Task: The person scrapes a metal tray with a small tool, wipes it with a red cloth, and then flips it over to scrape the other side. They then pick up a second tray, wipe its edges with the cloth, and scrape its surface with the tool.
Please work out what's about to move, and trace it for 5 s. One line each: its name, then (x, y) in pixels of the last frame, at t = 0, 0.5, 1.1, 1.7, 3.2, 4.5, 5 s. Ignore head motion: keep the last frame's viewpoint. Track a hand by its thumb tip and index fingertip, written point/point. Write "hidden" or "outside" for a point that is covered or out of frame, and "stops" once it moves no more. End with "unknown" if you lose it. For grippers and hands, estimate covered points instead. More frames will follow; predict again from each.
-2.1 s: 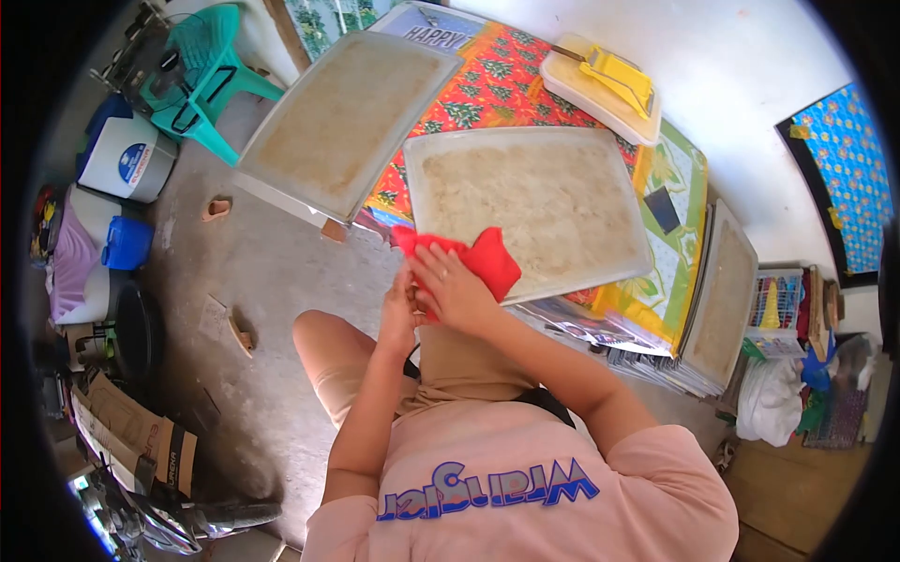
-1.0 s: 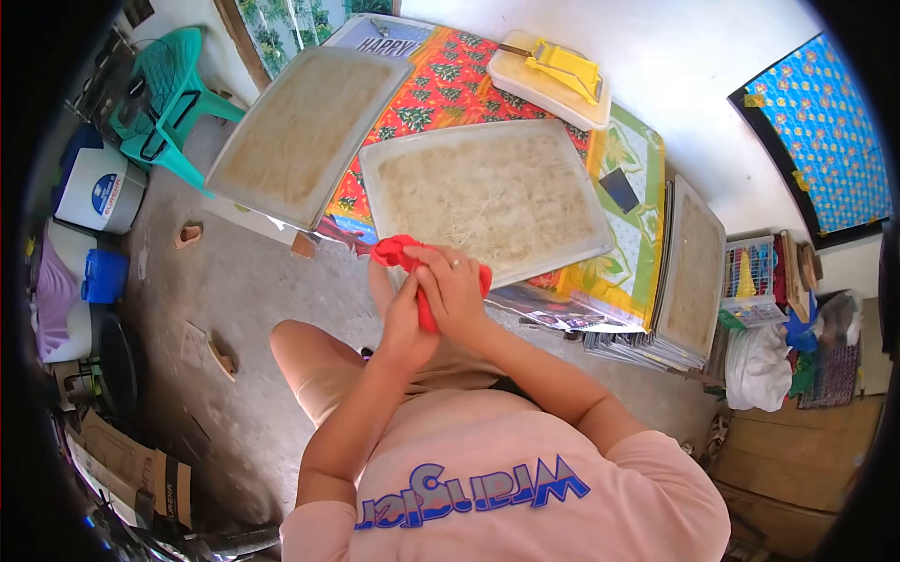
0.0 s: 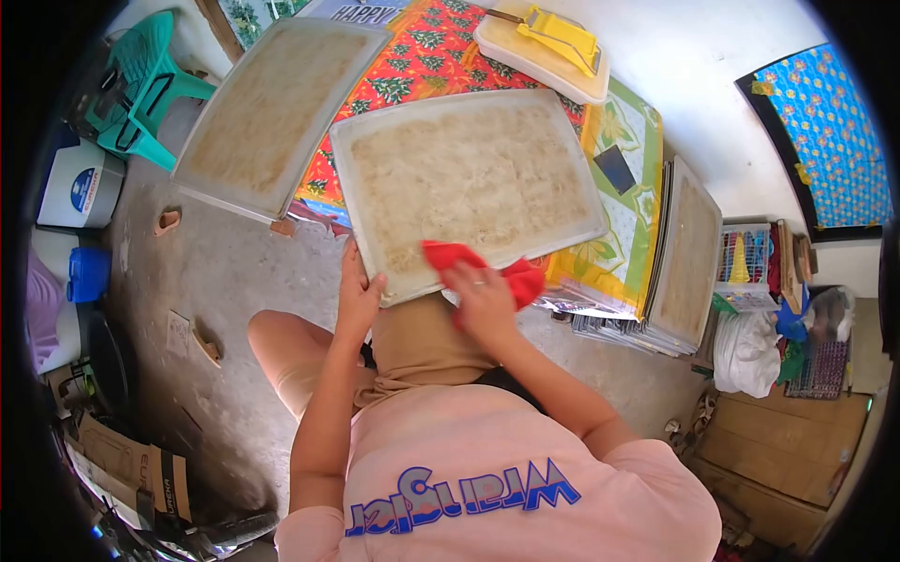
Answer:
red cloth: (485, 274) (486, 143) (544, 262) (557, 263) (440, 144) (515, 241) (414, 219)
left hand: (380, 280)/(357, 240) (377, 280)/(353, 243) (381, 279)/(366, 248) (381, 275)/(367, 247) (372, 281)/(369, 274) (339, 295)/(335, 293) (377, 293)/(362, 267)
right hand: (468, 290)/(455, 265) (458, 126)/(464, 108) (527, 261)/(524, 247) (555, 259)/(548, 248) (402, 121)/(406, 99) (520, 223)/(519, 200) (357, 211)/(350, 183)

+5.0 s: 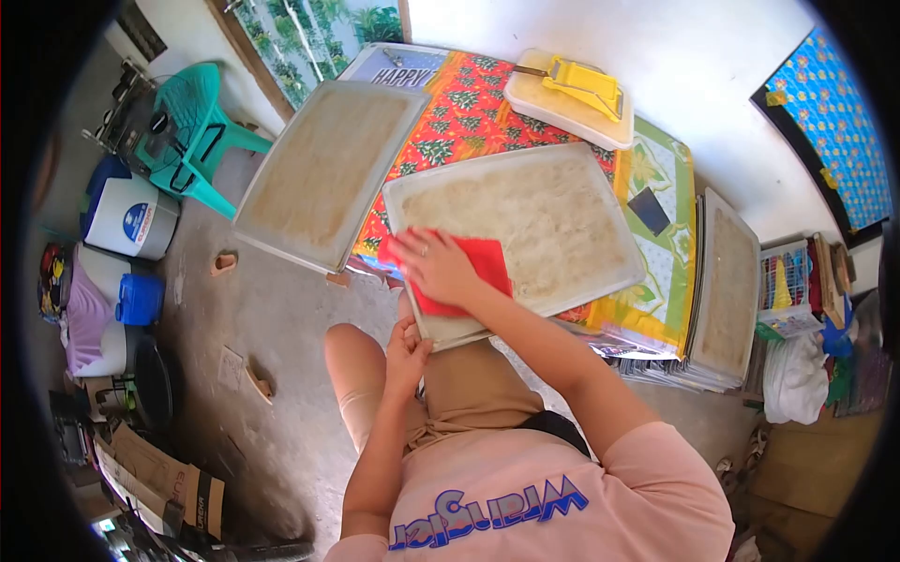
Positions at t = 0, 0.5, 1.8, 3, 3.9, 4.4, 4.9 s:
metal baking tray: (513, 236) (503, 241) (589, 201) (540, 174) (525, 196) (493, 214) (486, 218)
red cloth: (461, 274) (611, 237) (676, 261) (559, 153) (539, 321) (527, 271) (518, 319)
left hand: (429, 341)/(415, 317) (429, 340)/(413, 317) (458, 249)/(453, 200) (416, 229)/(399, 214) (374, 238)/(365, 230) (318, 246)/(343, 223) (359, 259)/(352, 249)
right hand: (410, 267)/(402, 241) (590, 204)/(604, 189) (704, 258)/(706, 241) (579, 94)/(582, 84) (512, 308)/(523, 276) (513, 233)/(511, 191) (480, 358)/(463, 339)

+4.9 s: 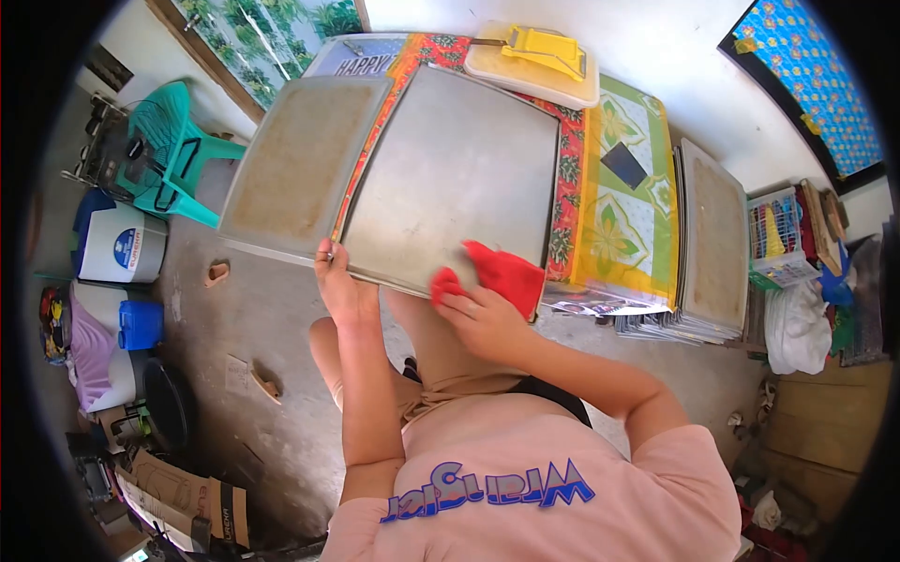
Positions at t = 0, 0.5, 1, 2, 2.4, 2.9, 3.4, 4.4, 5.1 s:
metal baking tray: (450, 185) (460, 192) (437, 200) (465, 193) (493, 208) (460, 259) (472, 247) (384, 258) (298, 161)
red cloth: (495, 281) (553, 292) (445, 141) (575, 351) (646, 284) (571, 268) (464, 240) (623, 244) (620, 243)
left hand: (336, 243)/(329, 235) (339, 249)/(337, 230) (361, 289)/(339, 256) (386, 270)/(364, 236) (416, 324)/(443, 281) (397, 377)/(395, 336) (385, 329)/(384, 324) (299, 356)/(302, 343) (283, 238)/(289, 252)
right hand: (462, 324)/(443, 307) (537, 288)/(519, 260) (409, 74)/(394, 45) (582, 326)/(565, 311) (671, 259)/(665, 223) (576, 254)/(568, 241) (426, 254)/(408, 233) (618, 229)/(624, 204) (615, 230)/(614, 213)

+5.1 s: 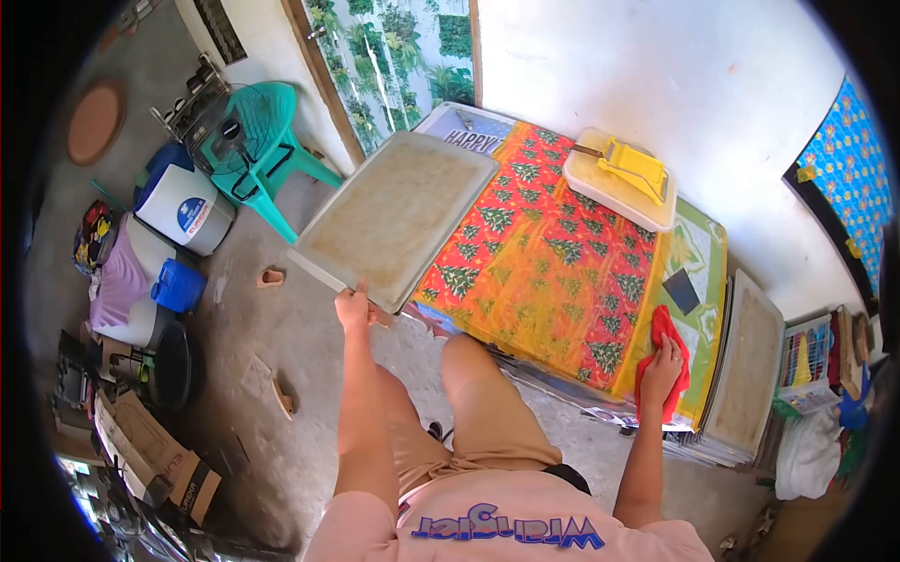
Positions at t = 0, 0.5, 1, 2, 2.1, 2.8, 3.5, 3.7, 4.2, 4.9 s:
red cloth: (662, 362) (655, 361) (488, 330) (484, 275) stops
metal baking tray: (745, 364) (745, 364) (745, 364) (750, 375) (740, 378) (679, 387) (611, 346) (607, 336) stops
left hand: (364, 281)/(364, 295) (362, 289)/(361, 290) (498, 318)/(499, 309) (654, 403)/(652, 392) (654, 401)/(650, 393) (607, 358)/(608, 351) (517, 263)/(515, 256) (516, 273)/(514, 265) (516, 303)/(510, 289) (495, 350)/(491, 335)
right hand: (661, 351)/(664, 336) (656, 351)/(661, 330) (510, 366)/(518, 334) (709, 397)/(708, 397) (694, 395)/(696, 394) (684, 391)/(710, 379) (650, 403)/(643, 402) (637, 398)/(631, 396) (591, 408)/(583, 406) (546, 434)/(553, 414)

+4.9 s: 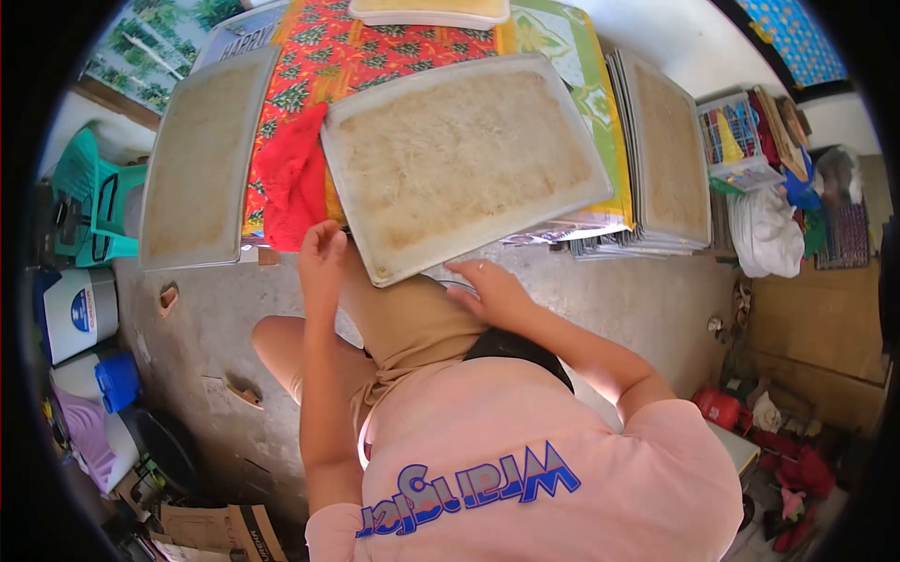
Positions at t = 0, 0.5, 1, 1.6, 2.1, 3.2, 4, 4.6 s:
red cloth: (294, 174) (294, 174) (294, 174) (284, 160) (287, 112) stops
metal baking tray: (464, 162) (456, 159) (444, 161) (437, 158) stops
small dark scraper: hidden hidden (560, 79) (566, 76) (569, 69) (417, 126) (410, 118) (449, 72)
left hand: (344, 236)/(334, 221) (360, 263)/(347, 239) (331, 258)/(336, 251) (299, 186)/(276, 171) (309, 170)/(283, 157) (396, 278)/(326, 240) stops
right hand: (449, 299)/(446, 272) (497, 165)/(505, 147) (562, 95)/(572, 82) (576, 90)/(580, 88) (588, 52)/(585, 48) (401, 141)/(417, 120) (389, 141)/(405, 122) (420, 80)/(443, 67)

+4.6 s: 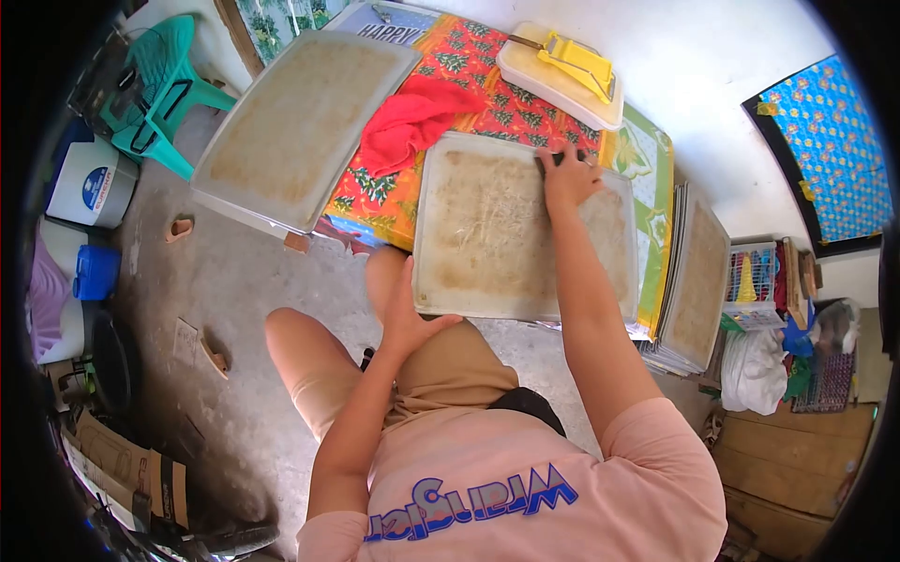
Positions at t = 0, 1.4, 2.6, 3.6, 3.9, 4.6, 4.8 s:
small dark scraper: (562, 157) (492, 212) (477, 298) (482, 267) (481, 255) (515, 246) (552, 241)
right hand: (537, 153)/(559, 151) (474, 216)/(489, 202) (479, 318)/(467, 289) (481, 276)/(476, 249) (473, 269)/(472, 245) (508, 262)/(506, 236) (527, 262)/(532, 235)

